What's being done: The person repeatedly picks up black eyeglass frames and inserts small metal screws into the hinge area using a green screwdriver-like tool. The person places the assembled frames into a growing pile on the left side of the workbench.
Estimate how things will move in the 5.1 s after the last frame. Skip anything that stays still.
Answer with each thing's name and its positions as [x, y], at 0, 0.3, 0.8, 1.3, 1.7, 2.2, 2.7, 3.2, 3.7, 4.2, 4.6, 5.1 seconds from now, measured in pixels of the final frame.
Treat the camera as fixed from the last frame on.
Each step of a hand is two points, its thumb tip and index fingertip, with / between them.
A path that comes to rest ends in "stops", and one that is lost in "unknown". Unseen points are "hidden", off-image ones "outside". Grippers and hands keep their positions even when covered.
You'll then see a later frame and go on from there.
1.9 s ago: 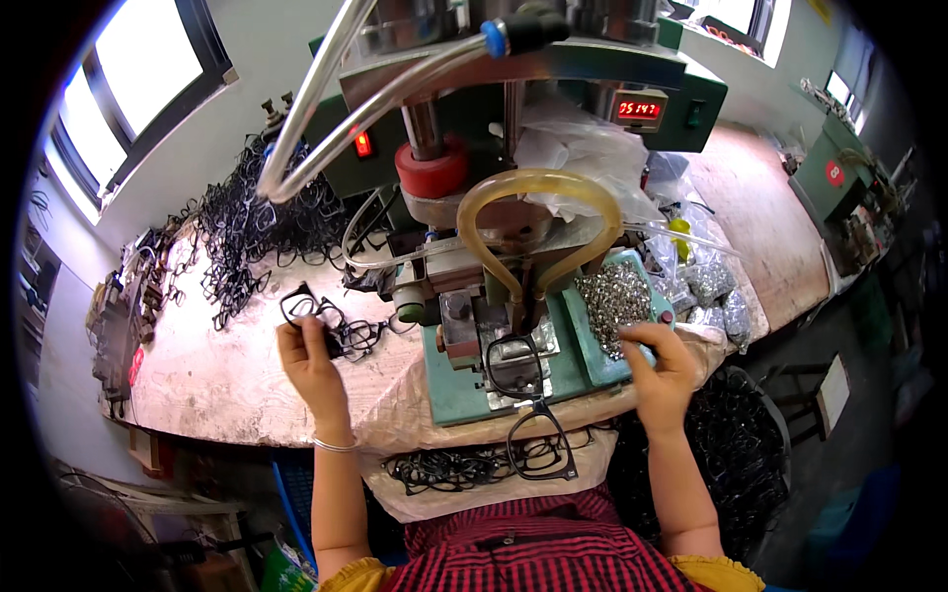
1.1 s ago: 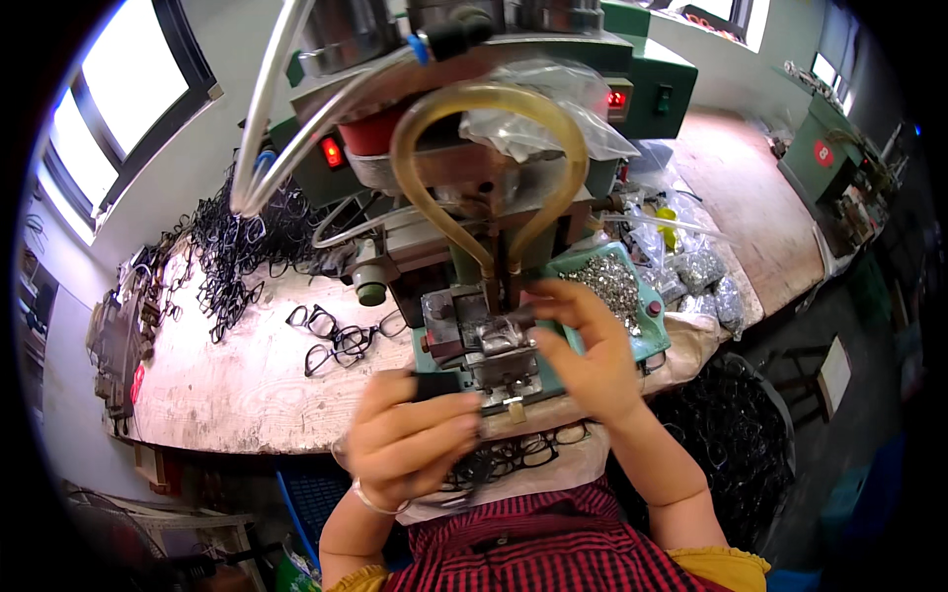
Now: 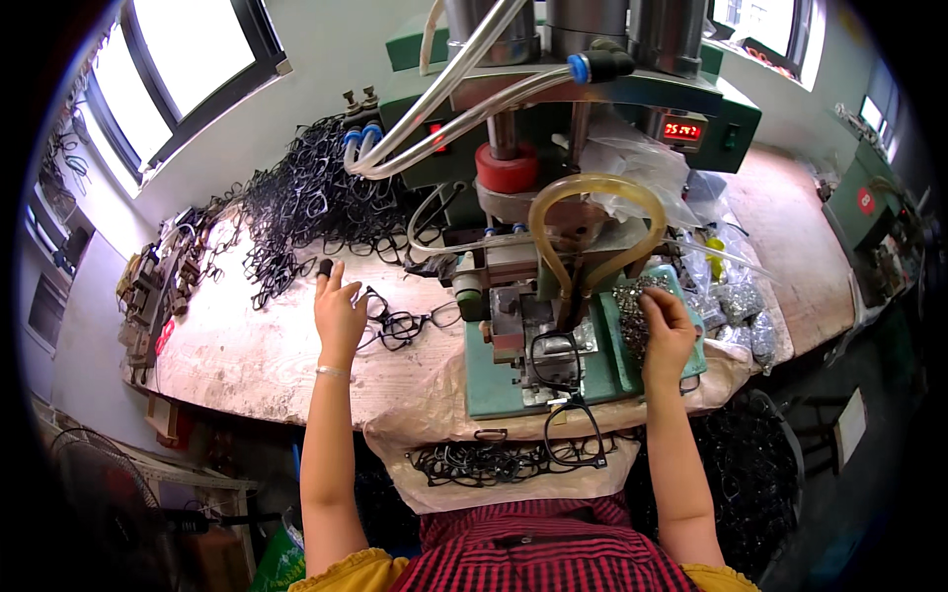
black eyeglass frame: [379, 318] [379, 318] [415, 325] [559, 423] [570, 393] [568, 398] [568, 398] [568, 398] [568, 398] hidden hidden hidden
black eyeglass frame: hidden hidden hidden hidden [402, 362] [402, 362] [395, 340] [401, 328] [543, 431] [568, 395] [567, 403] [567, 403]
black eyeglass frame: hidden hidden hidden hidden hidden [426, 319] [426, 319] [426, 319] [426, 319] [426, 319] [426, 319] [375, 318]
left hand: [360, 297]/[359, 289] [355, 330]/[353, 330] [410, 335]/[412, 334] [542, 422]/[551, 411] [557, 418]/[575, 404] outside [423, 361]/[420, 355] [407, 330]/[404, 335] [545, 415]/[558, 399] [563, 419]/[575, 403] [373, 330]/[373, 316] [361, 318]/[368, 321]
right hand: [646, 301]/[647, 291] [695, 368]/[700, 360] [583, 327]/[601, 300] [606, 333]/[608, 309] [626, 338]/[626, 329] [650, 321]/[650, 314] [658, 330]/[660, 320] [583, 323]/[601, 294] [602, 342]/[607, 302] [639, 314]/[640, 307] [675, 318]/[676, 308] [696, 376]/[702, 367]

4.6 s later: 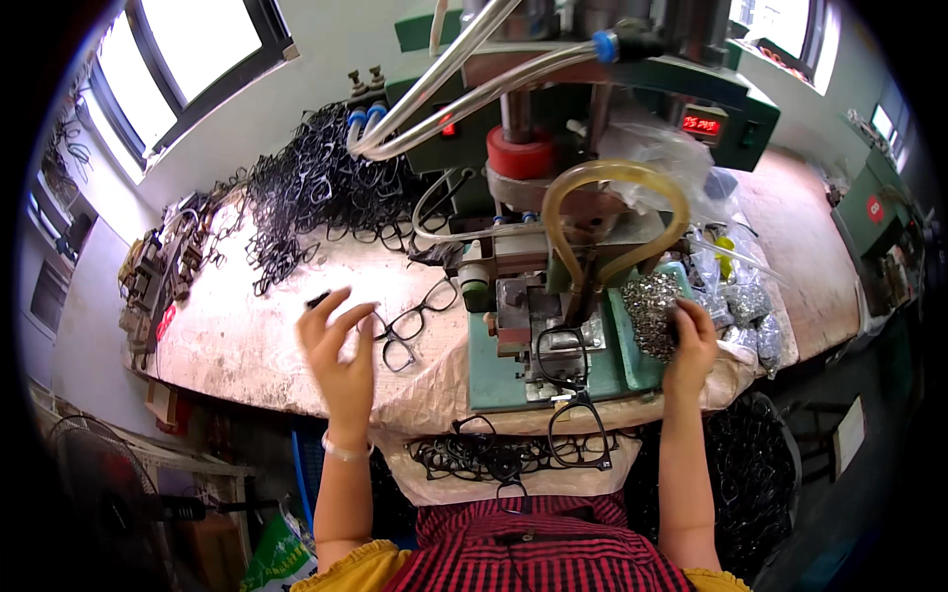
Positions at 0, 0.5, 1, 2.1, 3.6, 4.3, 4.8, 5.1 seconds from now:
black eyeglass frame: [424, 309] [372, 308] [407, 334] [569, 397] [569, 397] hidden hidden hidden
black eyeglass frame: hidden hidden hidden hidden [397, 341] [430, 284] [564, 395] [572, 397]
left hand: [369, 322]/[369, 307] [358, 309]/[365, 312] [385, 323]/[388, 319] [479, 387]/[486, 369] [391, 339]/[417, 330] [469, 291]/[468, 280] [567, 412]/[591, 390] [480, 334]/[460, 306]
right hand: [679, 312]/[679, 302] [698, 372]/[704, 363] [585, 315]/[600, 291] [662, 312]/[667, 306] [588, 316]/[597, 297] [573, 327]/[608, 279] [658, 324]/[665, 314] [679, 318]/[685, 314]

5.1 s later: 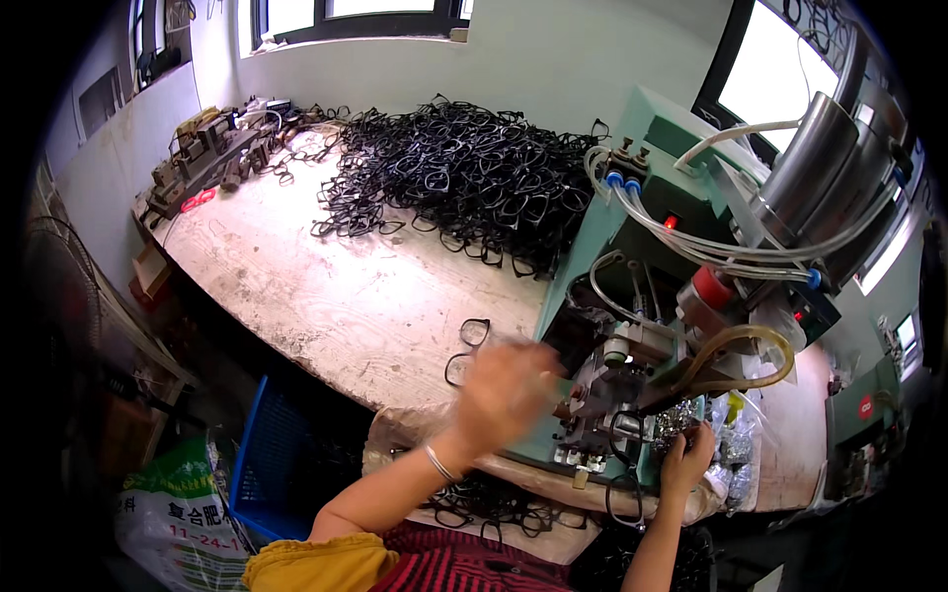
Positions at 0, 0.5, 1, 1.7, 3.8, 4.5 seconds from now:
black eyeglass frame: hidden [522, 247] [445, 300] [621, 341] hidden hidden
large heap of black eyeglass frames: [459, 175] [459, 175] [459, 175] [459, 175] [482, 190] [453, 220]
left hand: [555, 388]/[552, 358] [526, 257]/[520, 255] [444, 318]/[443, 302] [613, 357]/[619, 344] [375, 185]/[374, 181] [376, 222]/[367, 231]
right hand: [683, 438]/[689, 437] [691, 441]/[692, 440] [677, 477]/[681, 470] [639, 408]/[663, 378] [565, 170]/[577, 171] [525, 199]/[552, 196]

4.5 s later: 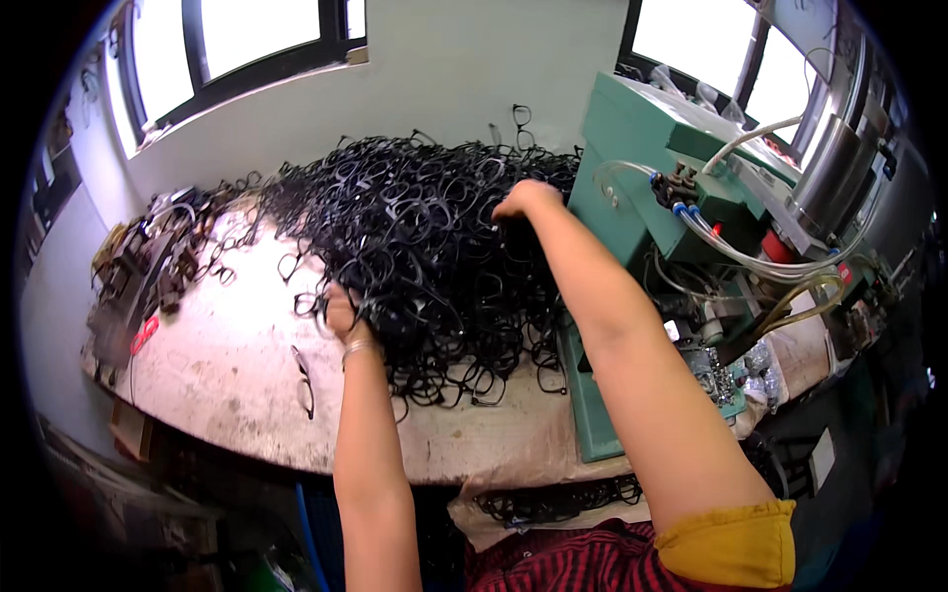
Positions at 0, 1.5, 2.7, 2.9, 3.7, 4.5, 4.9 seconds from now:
black eyeglass frame: hidden [390, 383] [679, 402] [693, 420] [675, 421] hidden hidden
large heap of black eyeglass frames: [430, 259] [475, 299] stops
small bunch of black eyeglass frames: [555, 500] [555, 500] [555, 500] [555, 500] [651, 481] [687, 523] hidden
left hand: [345, 289]/[338, 302] [398, 388]/[413, 378] [696, 458]/[713, 423] [696, 462]/[712, 431] [657, 488]/[668, 447] [652, 568]/[658, 560] [648, 563]/[644, 562]
right hand: [499, 214]/[519, 201] [517, 416]/[514, 400] [717, 363]/[718, 358] [725, 361]/[724, 358] [606, 494]/[604, 487] [750, 522]/[751, 519] [714, 586]/[721, 579]

